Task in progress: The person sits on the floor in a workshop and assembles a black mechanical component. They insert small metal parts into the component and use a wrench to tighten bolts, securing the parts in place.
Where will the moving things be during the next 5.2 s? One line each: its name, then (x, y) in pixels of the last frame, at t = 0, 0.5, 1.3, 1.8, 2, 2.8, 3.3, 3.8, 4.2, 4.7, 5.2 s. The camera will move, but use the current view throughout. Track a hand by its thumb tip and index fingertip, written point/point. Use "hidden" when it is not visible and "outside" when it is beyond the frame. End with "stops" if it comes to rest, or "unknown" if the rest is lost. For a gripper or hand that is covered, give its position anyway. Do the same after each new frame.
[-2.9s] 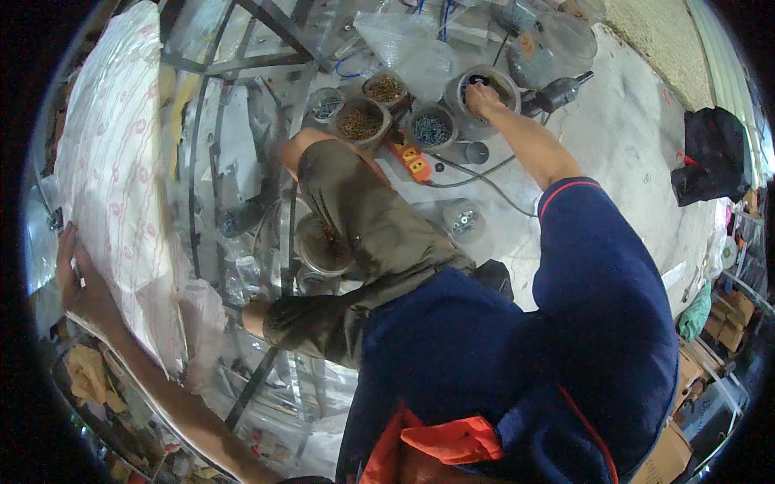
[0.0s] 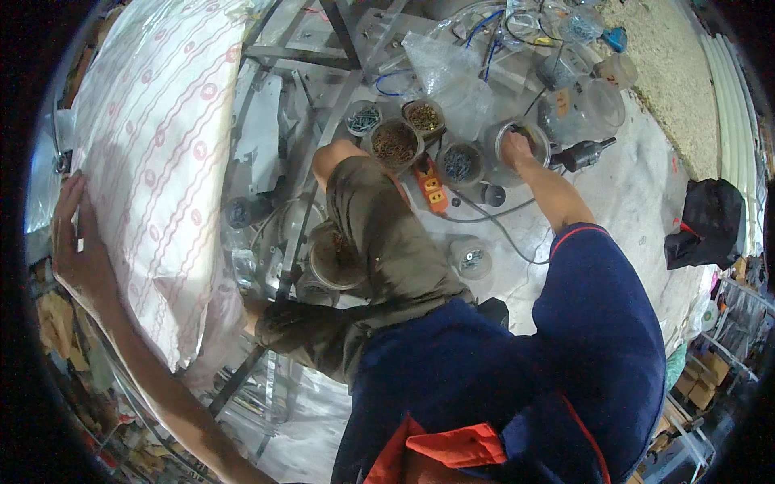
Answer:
small silver bolt: hidden hidden hidden hidden hidden hidden hidden (305, 158) (76, 298) hidden hidden
right hand: (503, 142)/(503, 142) (508, 148)/(508, 147) (509, 148)/(508, 146) (514, 148)/(511, 143) (511, 145)/(509, 139) (499, 151)/(501, 147) (513, 141)/(514, 138) (313, 174)/(309, 158) (84, 312)/(71, 294) unknown

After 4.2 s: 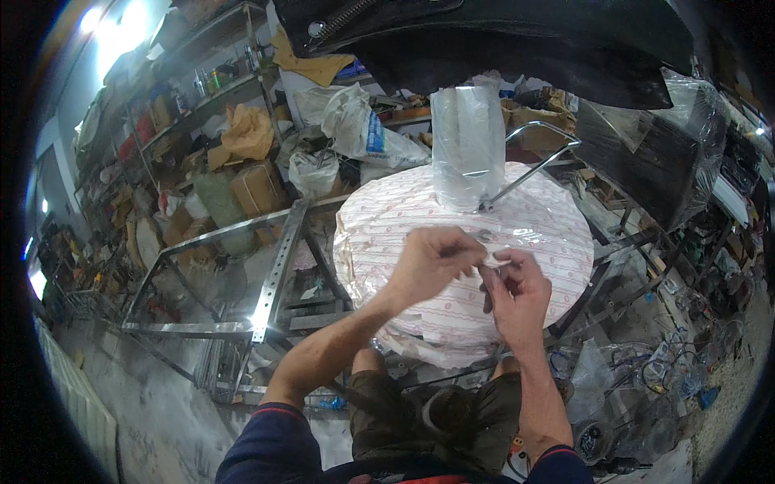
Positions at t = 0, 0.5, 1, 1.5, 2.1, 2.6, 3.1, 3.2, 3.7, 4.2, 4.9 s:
left hand: (473, 256)/(474, 253) (417, 291)/(419, 290) (415, 295)/(417, 293) (426, 294)/(425, 290) stops
right hand: (486, 270)/(491, 259) (413, 46)/(408, 38) (445, 30)/(439, 18) (439, 30)/(429, 8) (448, 23)/(441, 5) (416, 38)/(423, 14) (419, 44)/(423, 19) (421, 44)/(427, 20) (433, 33)/(433, 17) (465, 18)/(447, 6) (452, 15)/(442, 7)

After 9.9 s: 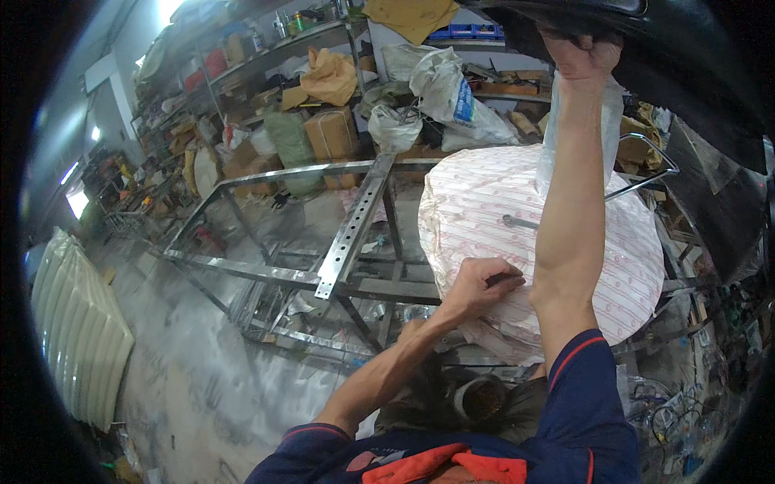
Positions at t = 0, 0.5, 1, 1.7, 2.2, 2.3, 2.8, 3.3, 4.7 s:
left hand: (516, 282)/(518, 274) (497, 196)/(500, 191) (518, 20)/(521, 9) (514, 12)/(526, 1) (517, 12)/(532, 1) (519, 10)/outside (521, 6)/outside (508, 6)/outside (503, 21)/(503, 9)
right hand: (608, 10)/(599, 1) (588, 61)/(585, 30) (610, 46)/(597, 32) (623, 47)/(610, 42) (618, 52)/(613, 50) (615, 53)/(608, 51) (621, 63)/(588, 31) (639, 69)/(599, 26) (543, 31)/(537, 31)

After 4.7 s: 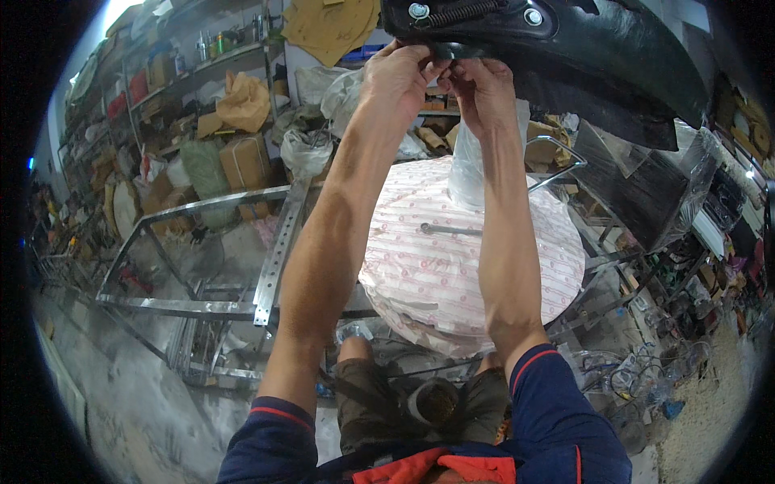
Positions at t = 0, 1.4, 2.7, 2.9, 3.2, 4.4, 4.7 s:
left hand: (425, 46)/(426, 35) (405, 35)/(426, 23) (410, 38)/(408, 41) (408, 41)/(410, 37) (407, 47)/(408, 42) (392, 261)/(392, 260) (393, 262)/(391, 259)
right hand: (461, 55)/(455, 54) (476, 40)/(462, 29) (443, 31)/(437, 21) (450, 25)/(452, 16) (449, 24)/(459, 14) (451, 15)/(456, 2) (453, 15)/(457, 4)

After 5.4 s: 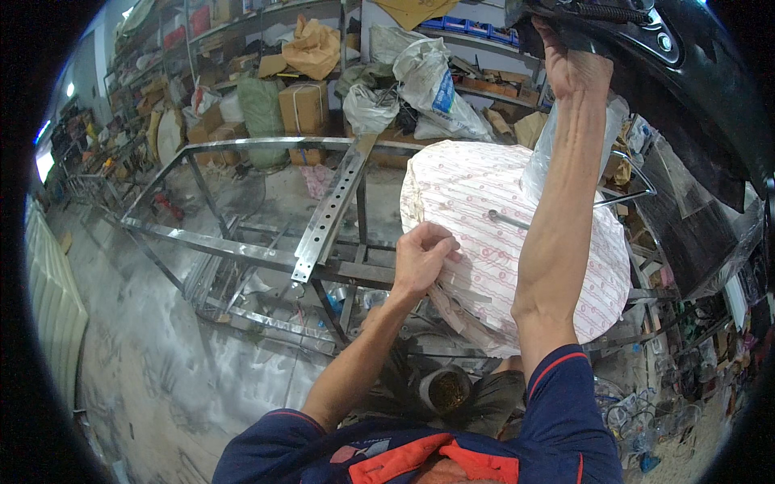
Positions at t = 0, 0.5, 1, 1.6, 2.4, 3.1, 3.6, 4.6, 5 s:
left hand: (453, 242)/(452, 240) (452, 244)/(453, 242) (451, 243)/(451, 242) (451, 243)/(451, 242) (454, 243)/(453, 242) (455, 243)/(454, 242) (457, 218)/(457, 217) (531, 11)/(548, 2) (534, 12)/(549, 0)
right hand: (579, 9)/(581, 0) (576, 19)/(582, 8) (568, 15)/(570, 5) (571, 18)/(555, 6) (573, 17)/(565, 29) (578, 19)/(572, 23) (570, 16)/(569, 15) (624, 66)/(605, 63) (605, 66)/(601, 60)

